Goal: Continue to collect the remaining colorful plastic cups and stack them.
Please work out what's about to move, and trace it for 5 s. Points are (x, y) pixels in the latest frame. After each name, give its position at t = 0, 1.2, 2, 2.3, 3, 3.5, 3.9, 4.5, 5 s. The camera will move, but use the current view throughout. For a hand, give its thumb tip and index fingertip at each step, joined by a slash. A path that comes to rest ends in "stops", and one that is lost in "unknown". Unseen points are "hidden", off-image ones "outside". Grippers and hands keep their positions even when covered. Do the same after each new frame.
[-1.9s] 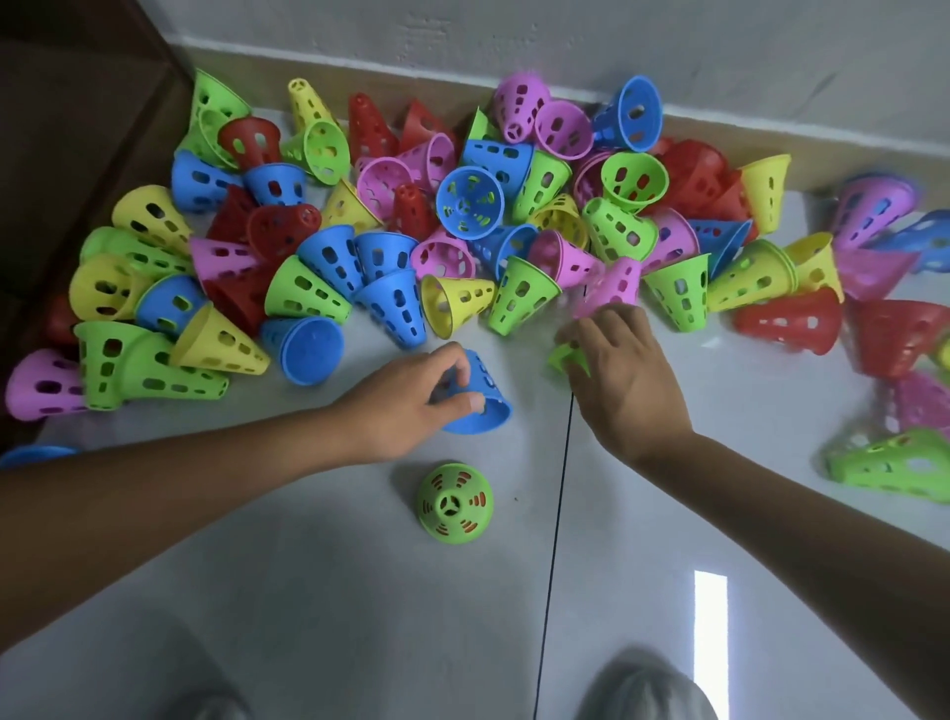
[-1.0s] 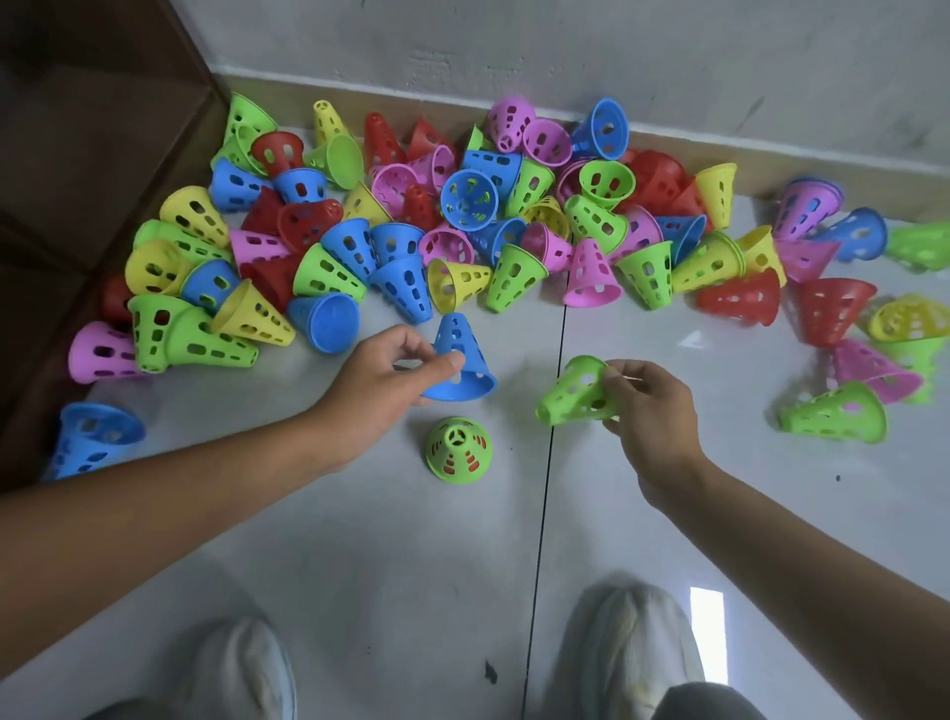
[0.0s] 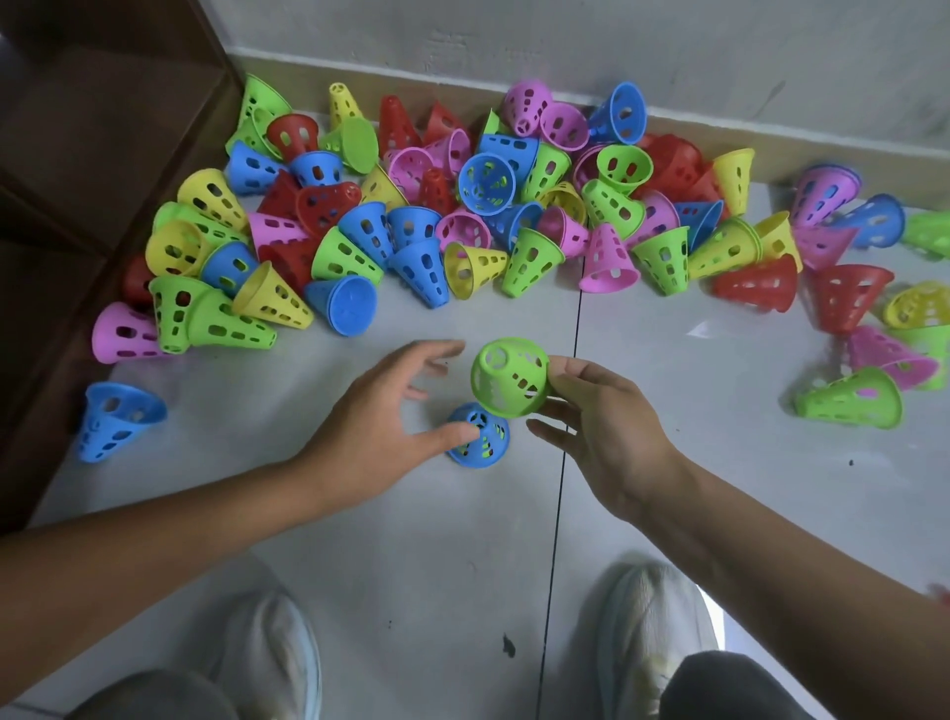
green perforated cup: (509, 376) (476, 434) (476, 434) (476, 434) (476, 434) (476, 434) hidden hidden hidden
yellow perforated cup: (472, 269) (472, 269) (476, 271) (472, 291) (482, 301) (463, 355) (484, 447) stops
blue perforated cup: (420, 272) (420, 272) hidden hidden (438, 359) (408, 444) (420, 427) (449, 433) (486, 452)
pink perforated cup: (607, 261) (607, 261) (580, 284) (583, 305) (599, 341) (609, 383) (605, 404) (614, 448) (613, 468)
pink perforated cup: (561, 232) (561, 232) (561, 230) (570, 245) (601, 281) (618, 324) (611, 339) (619, 378) (618, 393)
green perforated cup: (530, 261) (530, 261) (530, 261) (544, 275) (550, 295) (543, 335) stops
left hand: (472, 427)/(465, 350) (448, 326)/(450, 309) (486, 289)/(472, 252) (478, 315)/(459, 266) (490, 320)/(473, 304) (470, 403)/(455, 360) (479, 462)/(452, 381) (492, 384)/(466, 376) (508, 379)/(493, 382)
right hand: (555, 377)/(532, 370) (604, 292)/(600, 272) (568, 293)/(564, 236) (579, 308)/(575, 252) (573, 327)/(603, 298) (603, 353)/(618, 343) (605, 363)/(607, 361) (634, 412)/(611, 410) (645, 418)/(610, 430)

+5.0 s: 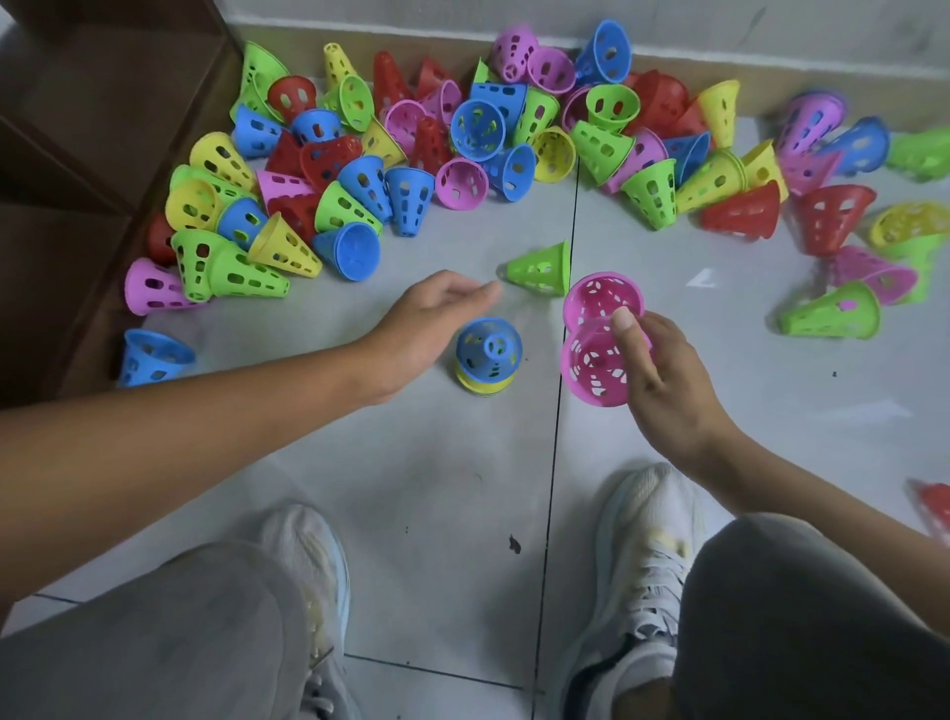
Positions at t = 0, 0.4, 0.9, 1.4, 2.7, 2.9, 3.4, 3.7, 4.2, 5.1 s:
pink perforated cup: (598, 365) (529, 356) (462, 296) (479, 359) (493, 372) (489, 369) hidden hidden hidden hidden
pink perforated cup: (603, 301) (539, 262) (582, 297) (563, 319) (473, 350) (475, 348) (484, 358) stops
green perforated cup: (540, 270) (540, 270) (540, 270) (540, 270) (540, 270) (540, 270) (540, 270) (540, 270) (539, 262) (504, 246)
blue perforated cup: (367, 187) (367, 187) (367, 187) (367, 187) (367, 187) (367, 187) (367, 187) (367, 187) (372, 175) (401, 254)
left hand: (500, 289)/(488, 301) (530, 291)/(543, 345) (473, 290)/(463, 290) (504, 366)/(491, 301) (468, 360)/(463, 306) (454, 336)/(449, 307) (433, 274)/(434, 262) (400, 237)/(386, 173) (416, 212)/(399, 162) (400, 201)/(390, 221)
right hand: (622, 308)/(596, 335) (559, 304)/(555, 272) (602, 292)/(590, 297) (618, 299)/(574, 320) (588, 324)/(571, 336) (582, 311)/(569, 318) (562, 268)/(556, 268) (537, 257)/(548, 225) (525, 279)/(543, 227) (484, 266)/(499, 244)

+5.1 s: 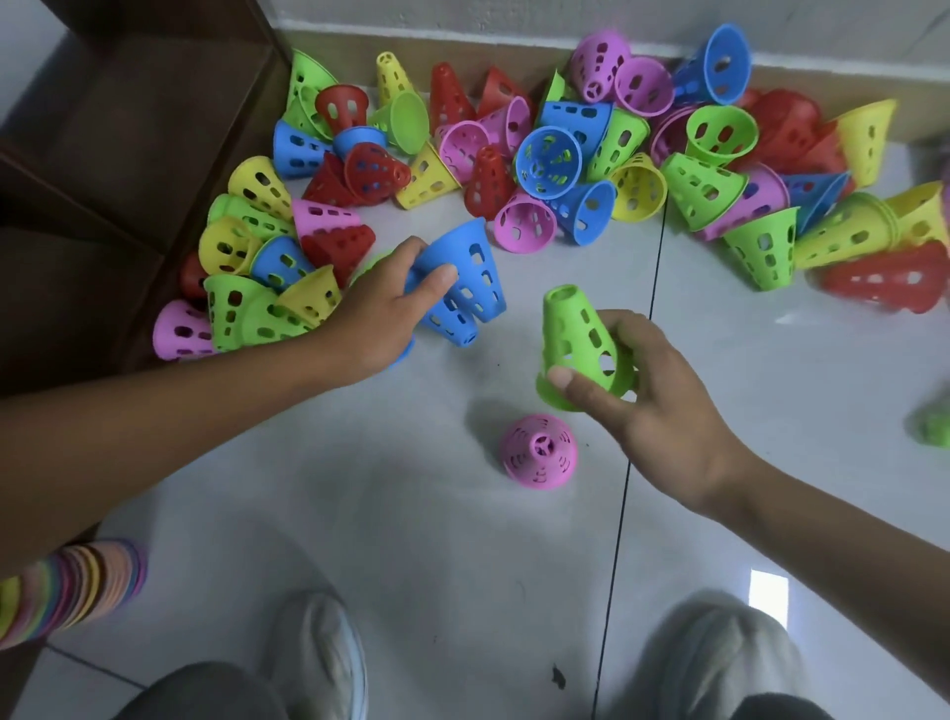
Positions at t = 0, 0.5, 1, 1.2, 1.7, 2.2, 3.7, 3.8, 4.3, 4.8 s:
green perforated cup: (579, 349) (541, 508) (541, 508) (541, 508) (541, 508) hidden hidden hidden hidden hidden
blue perforated cup: (466, 269) (417, 321) (498, 426) (558, 426) (522, 539) (522, 539) hidden hidden hidden hidden
blue perforated cup: (448, 318) (417, 385) (481, 479) (493, 498) (430, 434) (494, 422) (541, 452) stops
green perforated cup: (370, 269) (443, 282) (443, 282) (443, 282) (443, 282) (443, 282) (443, 282) (443, 282) (427, 261) (403, 282)
blue double-layered cup: (404, 350) (404, 350) (404, 350) (404, 350) (404, 350) (404, 350) (404, 350) (404, 350) (403, 329) (393, 345)
blue perforated cup: (585, 211) (585, 211) (585, 211) (585, 211) (585, 211) (585, 211) (585, 211) (585, 211) (584, 207) (608, 216)
left hand: (451, 267)/(439, 283) (394, 313)/(415, 327) (469, 417)/(491, 418) (505, 470)/(477, 431) (410, 419)/(404, 420) (454, 407)/(459, 412) (419, 317)/(408, 221) (420, 315)/(420, 225) (417, 335)/(429, 301) (392, 332)/(412, 308)
right hand: (550, 370)/(571, 335) (518, 478)/(544, 390) (531, 473)/(546, 408) (601, 447)/(609, 397) (574, 476)/(581, 429) (518, 501)/(527, 432) (589, 362)/(593, 342) (585, 337)/(589, 315) (548, 278)/(549, 223) (553, 282)/(569, 241)

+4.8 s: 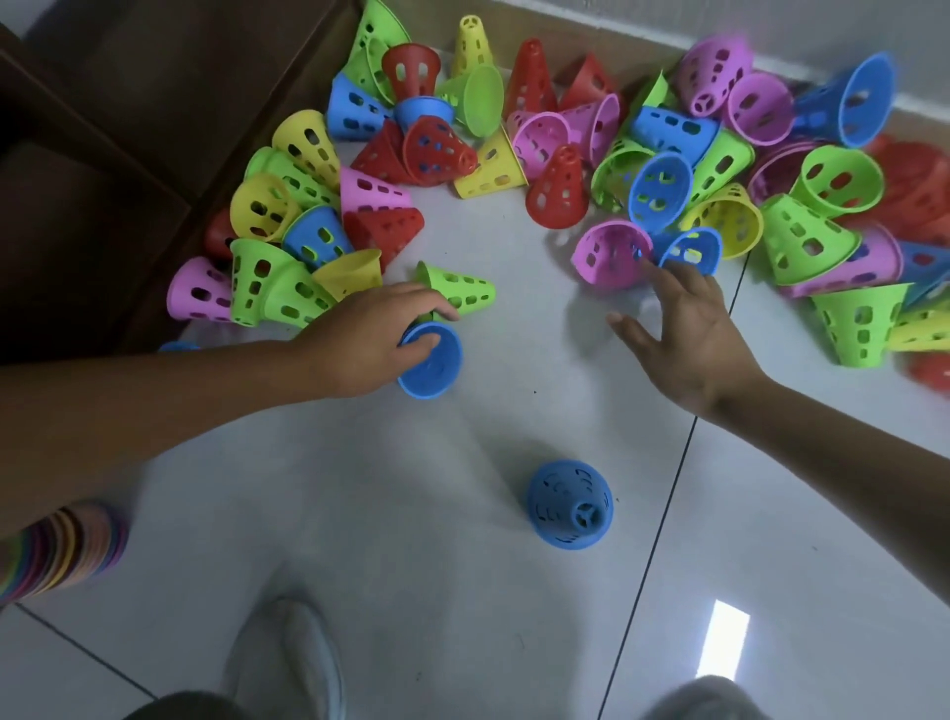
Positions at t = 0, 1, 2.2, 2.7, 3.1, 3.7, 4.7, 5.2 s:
green perforated cup: (453, 291) (437, 446) (483, 499) (509, 511) (491, 518) (465, 512) (455, 542) (490, 603)
blue double-layered cup: (429, 359) (400, 480) (437, 495) (457, 490) (443, 494) (424, 486) (418, 505) (436, 514)
pink perforated cup: (612, 254) (647, 458) (712, 582) (644, 564) (581, 579) outside outside hidden
blue perforated cup: (689, 252) (692, 486) (783, 518) (744, 501) (678, 509) (680, 548) (582, 534) (573, 550)
left hand: (427, 339)/(453, 317) (401, 436)/(424, 429) (433, 461)/(460, 449) (451, 457)/(478, 448) (440, 468)/(466, 462) (417, 465)/(441, 457) (411, 493)/(439, 491) (428, 512)/(459, 494)
right hand: (616, 317)/(640, 272) (660, 488)/(689, 456) (739, 553)/(739, 520) (725, 562)/(696, 514) (677, 572)/(638, 518) (679, 593)/(662, 533) (633, 494)/(610, 500) (659, 486)/(637, 469)

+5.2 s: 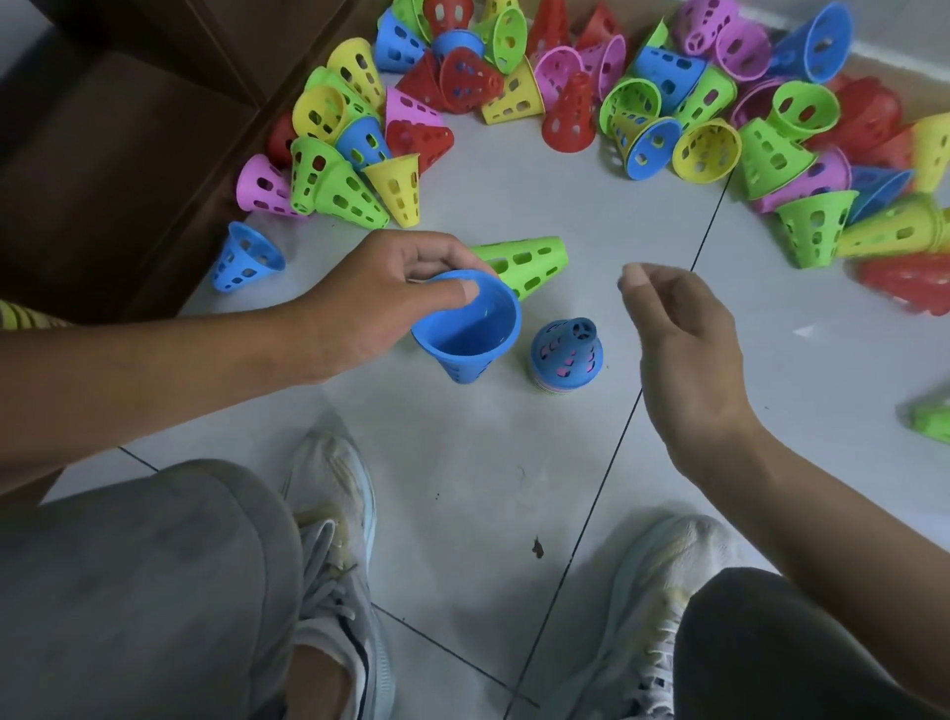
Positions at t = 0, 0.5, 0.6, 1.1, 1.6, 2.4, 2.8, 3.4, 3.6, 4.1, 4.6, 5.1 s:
green perforated cup: (522, 264) (585, 306) (603, 296) (577, 384) (577, 384) (577, 384) hidden hidden hidden hidden hidden hidden
blue double-layered cup: (466, 324) (488, 359) (488, 346) (471, 353) (510, 345) (589, 332) (569, 349) stops
yellow perforated cup: (395, 189) (395, 189) (395, 189) (395, 189) (395, 189) (395, 189) (395, 189) (395, 189) (395, 143) (408, 165) (412, 197) (413, 217)
yellow cup with a blue cup nested inside: (644, 144) (644, 144) (644, 144) (644, 144) (644, 144) (644, 144) (644, 144) (644, 144) (644, 144) (641, 141) (632, 171) (634, 228)
left hand: (467, 290)/(490, 281) (508, 330)/(527, 324) (500, 317)/(516, 308) (465, 318)/(475, 324) (471, 337)/(488, 327) (453, 337)/(472, 343) (447, 329)/(465, 338) (421, 221)/(426, 178) (413, 201)/(409, 128) (422, 190)/(423, 122) (427, 204)/(408, 160) (431, 220)/(412, 147)
right hand: (637, 266)/(623, 272) (603, 293)/(610, 274) (628, 278)/(638, 261) (597, 330)/(610, 279) (527, 383)/(531, 342) (609, 344)/(635, 286) (618, 333)/(624, 299) (622, 236)/(623, 207) (622, 187)/(640, 152) (623, 182)/(639, 117) (637, 193)/(644, 164) (631, 254)/(648, 218)

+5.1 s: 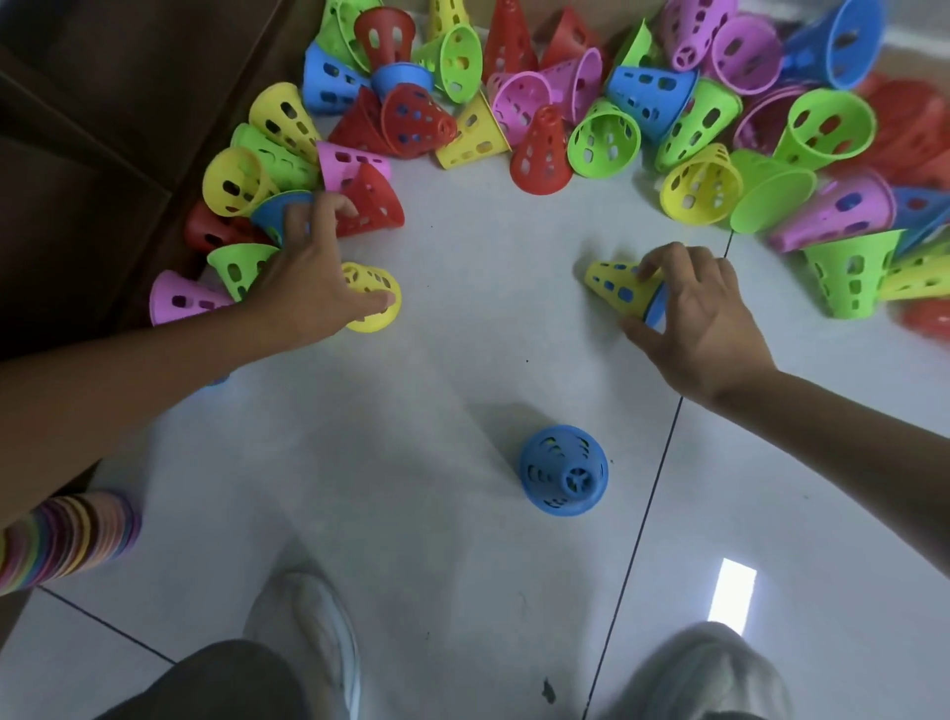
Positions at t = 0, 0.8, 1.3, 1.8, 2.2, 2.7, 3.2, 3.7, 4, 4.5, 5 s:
yellow perforated cup: (368, 297) (566, 478) (547, 497) (547, 497) hidden hidden hidden hidden hidden hidden hidden
yellow cup with a blue cup nested inside: (629, 290) (666, 348) (659, 384) (567, 467) (525, 458) (395, 413) (344, 402) (344, 402) (344, 402) (344, 402) hidden
blue perforated cup: (180, 373) (180, 373) (180, 373) (180, 373) (183, 372) (188, 371) (183, 368) (231, 354) (240, 361) (278, 401) (296, 403)
left hand: (387, 304)/(353, 222) (599, 553)/(590, 421) (532, 551)/(529, 451) (311, 421)/(308, 389) (249, 386)/(241, 340) (203, 400)/(184, 339) (207, 379)/(175, 343) (263, 436)/(233, 318) (262, 416)/(180, 376) (300, 436)/(216, 397) (302, 302)/(282, 310)
right hand: (628, 325)/(645, 281) (643, 354)/(659, 369) (684, 414)/(634, 401) (544, 515)/(579, 453) (520, 497)/(537, 432) (403, 451)/(410, 382) (368, 429)/(382, 358) (468, 451)/(483, 377) (460, 474)/(475, 396) (368, 302)/(364, 254) (349, 193)/(343, 167)

